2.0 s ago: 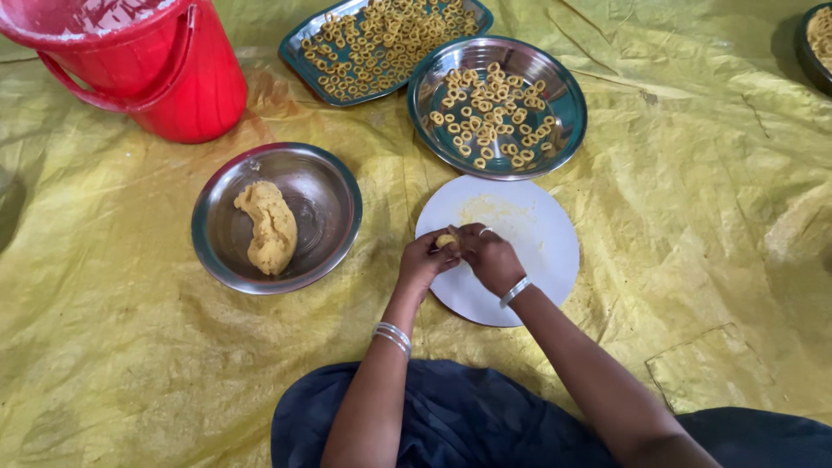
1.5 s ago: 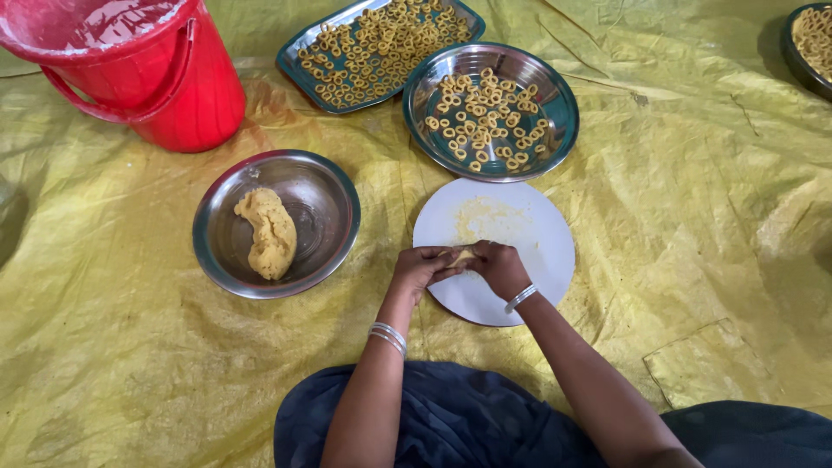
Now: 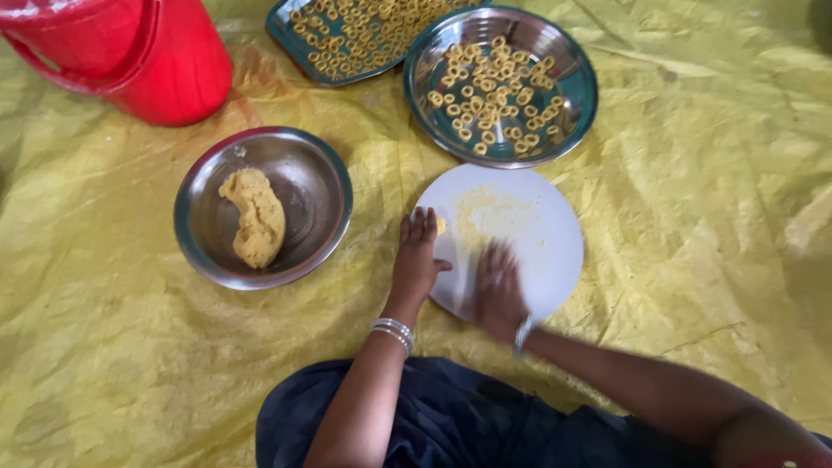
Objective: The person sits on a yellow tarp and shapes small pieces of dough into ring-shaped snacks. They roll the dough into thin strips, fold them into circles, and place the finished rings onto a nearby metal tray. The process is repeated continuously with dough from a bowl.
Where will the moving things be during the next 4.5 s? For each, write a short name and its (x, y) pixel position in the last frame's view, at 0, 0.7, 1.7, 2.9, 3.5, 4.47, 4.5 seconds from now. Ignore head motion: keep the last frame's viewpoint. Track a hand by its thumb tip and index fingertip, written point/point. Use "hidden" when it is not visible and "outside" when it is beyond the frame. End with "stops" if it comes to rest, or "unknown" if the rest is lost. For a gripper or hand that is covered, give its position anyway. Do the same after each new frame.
right hand: (470, 300)/(488, 249) (479, 264)/(511, 216) (487, 243)/(508, 192) (471, 300)/(474, 243) (482, 244)/(492, 194) (468, 266)/(476, 214) (470, 257)/(483, 205)

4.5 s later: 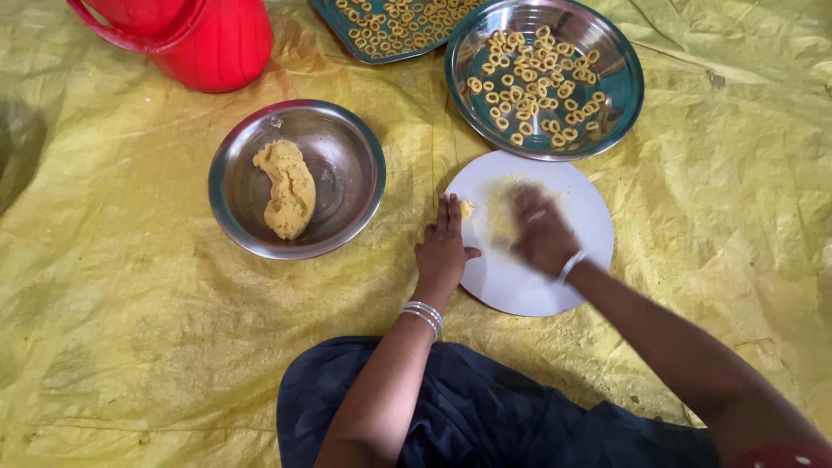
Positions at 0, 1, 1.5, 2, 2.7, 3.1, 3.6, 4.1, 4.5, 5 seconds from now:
right hand: (498, 249)/(517, 197) (497, 245)/(527, 193) (519, 227)/(554, 186) (522, 228)/(560, 183) (510, 249)/(551, 198) (541, 218)/(591, 173) (538, 220)/(580, 173) (529, 210)/(576, 164) (541, 203)/(577, 166) (519, 239)/(537, 193)

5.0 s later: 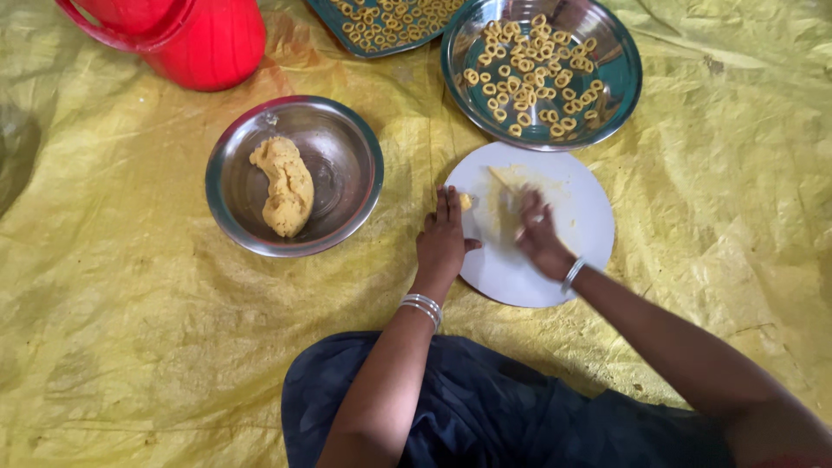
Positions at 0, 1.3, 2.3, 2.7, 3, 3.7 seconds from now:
yellow dough piece for a strip: (514, 192) (521, 197) (523, 191) (542, 182) (543, 185) (522, 211)
left hand: (479, 246)/(450, 186) (479, 246)/(451, 185) (478, 246)/(451, 185) (479, 244)/(451, 184) (481, 242)/(455, 184) (487, 250)/(478, 195)
right hand: (517, 232)/(534, 186) (511, 245)/(548, 197) (513, 244)/(551, 199) (567, 195)/(591, 167) (553, 220)/(589, 189) (507, 272)/(545, 237)

